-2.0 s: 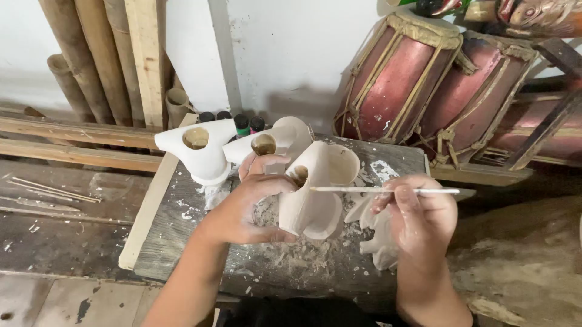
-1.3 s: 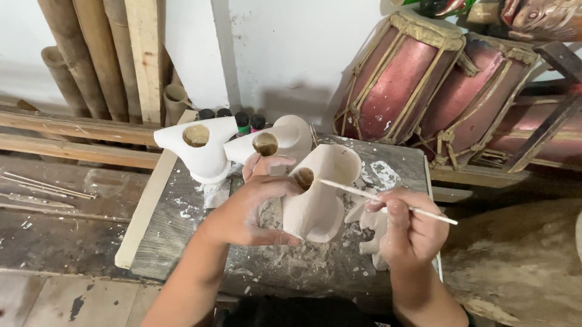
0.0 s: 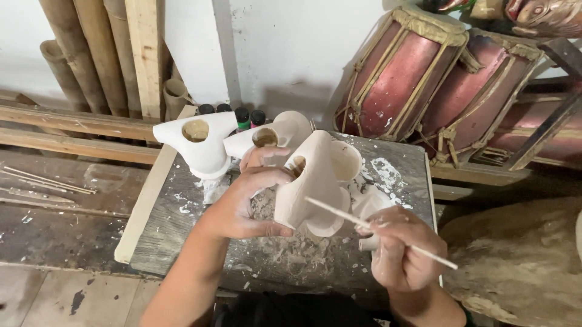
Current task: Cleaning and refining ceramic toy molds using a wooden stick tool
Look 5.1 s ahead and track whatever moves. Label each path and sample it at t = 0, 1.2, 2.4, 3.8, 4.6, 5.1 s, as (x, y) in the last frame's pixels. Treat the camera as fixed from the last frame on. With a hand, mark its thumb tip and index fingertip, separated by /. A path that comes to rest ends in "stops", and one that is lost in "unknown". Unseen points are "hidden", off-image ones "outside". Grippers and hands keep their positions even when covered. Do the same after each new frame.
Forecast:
thin wooden stick tool: (380, 232) (369, 256) (381, 218) (364, 256) (370, 239) (398, 178)
left hand: (291, 236)/(294, 188) (293, 235)/(297, 183) (281, 235)/(285, 179) (279, 229)/(281, 174) (290, 236)/(293, 183) (288, 245)/(289, 201)
right hand: (386, 233)/(378, 229) (375, 254)/(365, 255) (386, 220)/(382, 214) (368, 256)/(361, 258) (373, 234)/(367, 236) (412, 181)/(398, 181)

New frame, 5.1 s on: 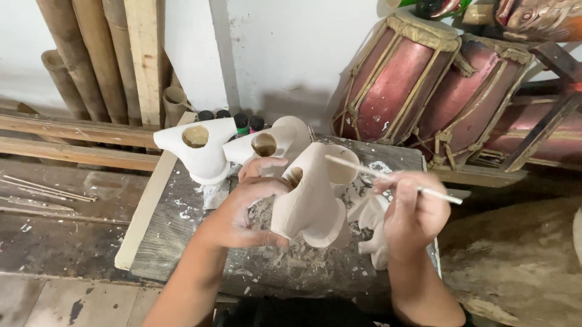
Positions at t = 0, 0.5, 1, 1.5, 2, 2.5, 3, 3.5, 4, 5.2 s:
white torso-shaped figure: (308, 196) (295, 203) (290, 202) (290, 182) (295, 186) (295, 193) (299, 182) (305, 189) (302, 185) (301, 185)
thin wooden stick tool: (394, 180) (349, 155) (387, 147) (355, 209) (335, 244) (357, 193) (352, 211) (360, 194) (367, 181) (343, 245)
left hand: (286, 248)/(287, 204) (260, 241)/(269, 192) (261, 243)/(267, 201) (253, 224)/(261, 178) (254, 228)/(260, 182) (255, 231)/(264, 186) (260, 216)/(267, 172) (270, 223)/(270, 179) (265, 219)/(268, 178) (263, 217)/(272, 179)
right hand: (408, 183)/(394, 183) (339, 158)/(351, 172) (416, 136)/(402, 140) (401, 218)/(392, 217) (373, 270)/(364, 259) (386, 212)/(379, 201) (379, 230)/(375, 221) (373, 195)/(364, 194) (384, 184)/(365, 181) (361, 256)/(344, 249)

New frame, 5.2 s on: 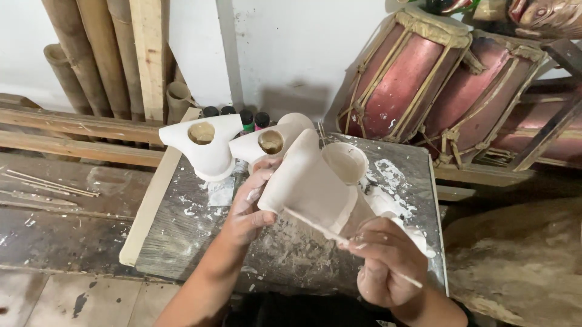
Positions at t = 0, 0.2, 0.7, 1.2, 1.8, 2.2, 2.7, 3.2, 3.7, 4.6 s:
thin wooden stick tool: (353, 246) (347, 252) (352, 247) (359, 235) (351, 247) (349, 255) (342, 260) (345, 259) (347, 258) (349, 256)
right hand: (373, 258)/(354, 250) (366, 266)/(348, 260) (369, 252)/(354, 253) (376, 248)/(360, 241) (368, 261)/(351, 249) (364, 269)/(347, 256) (358, 280)/(343, 263) (362, 279)/(347, 259) (366, 278)/(349, 258) (367, 272)/(348, 259)

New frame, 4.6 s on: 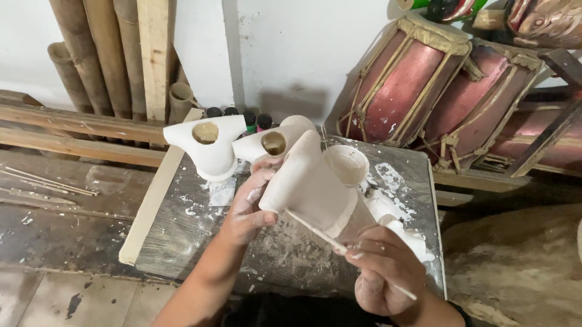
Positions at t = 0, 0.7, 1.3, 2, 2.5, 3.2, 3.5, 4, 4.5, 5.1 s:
white torso-shaped figure: (311, 188) (306, 214) (310, 208) (308, 196) (304, 194) (298, 193) (299, 195) (298, 193) (298, 194) (302, 203)
thin wooden stick tool: (351, 254) (360, 161) (398, 150) (367, 213) (373, 217) (355, 244) (355, 254) (370, 205) (354, 253) (380, 209)
left hand: (271, 217)/(281, 178) (278, 249)/(287, 210) (270, 237)/(284, 198) (268, 227)/(277, 181) (262, 228)/(270, 181) (254, 228)/(270, 185) (259, 228)/(270, 182) (259, 229)/(267, 180) (257, 231)/(268, 184) (258, 241)/(271, 188)
right hand: (369, 270)/(350, 257) (351, 162)/(360, 176) (444, 139)/(416, 146) (411, 215)/(396, 216) (406, 233)/(394, 233) (386, 259)/(373, 258) (389, 286)/(370, 265) (401, 218)/(381, 213) (390, 276)/(369, 267) (417, 228)/(401, 224)

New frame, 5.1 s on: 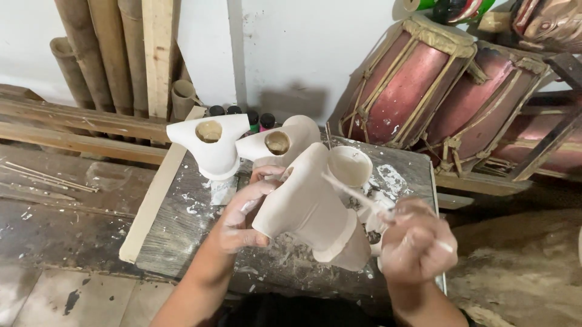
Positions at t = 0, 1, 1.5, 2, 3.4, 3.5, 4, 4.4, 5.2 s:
white torso-shaped figure: (306, 204) (316, 212) (305, 195) (300, 191) (297, 195) (298, 195) (298, 194) (301, 192) (303, 197)
thin wooden stick tool: (385, 213) (392, 216) (399, 224) (365, 245) (368, 252) (380, 228) (353, 259) (366, 238) (358, 248)
left hand: (262, 242)/(275, 189) (276, 256)/(291, 202) (262, 233)/(273, 182) (251, 232)/(265, 179) (249, 233)/(264, 181) (249, 233)/(264, 181) (252, 232)/(268, 184) (257, 229)/(270, 181) (257, 235)/(274, 184)
right hand: (422, 232)/(406, 228) (430, 238)/(404, 244) (420, 232)/(425, 227) (373, 258)/(365, 248) (380, 262)/(364, 251) (390, 230)/(377, 231) (367, 259)/(357, 260) (382, 250)/(368, 240) (366, 260)/(355, 254)

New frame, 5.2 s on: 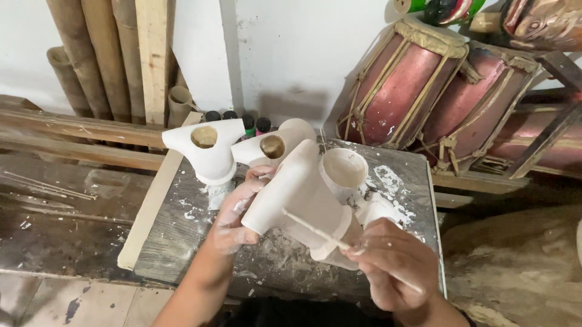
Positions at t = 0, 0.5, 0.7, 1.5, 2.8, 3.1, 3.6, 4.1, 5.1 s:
white torso-shaped figure: (297, 200) (303, 209) (303, 210) (307, 218) (307, 218) (309, 219) (312, 221) (313, 221) (307, 222)
thin wooden stick tool: (353, 250) (376, 198) (360, 228) (348, 179) (387, 233) (388, 239) (398, 201) (395, 228) (378, 253)
left hand: (252, 239)/(268, 188) (255, 246)/(273, 194) (259, 246)/(272, 193) (262, 263)/(279, 218) (263, 264)/(279, 207) (269, 266)/(284, 210) (278, 272)/(290, 218) (288, 279)/(296, 222) (271, 272)/(284, 219)
right hand: (361, 262)/(350, 256) (387, 206)/(371, 206) (368, 234)/(353, 233) (367, 173)/(361, 176) (401, 240)/(382, 233) (401, 246)/(384, 241) (413, 206)/(392, 204) (412, 235)/(387, 229) (395, 261)/(374, 256)

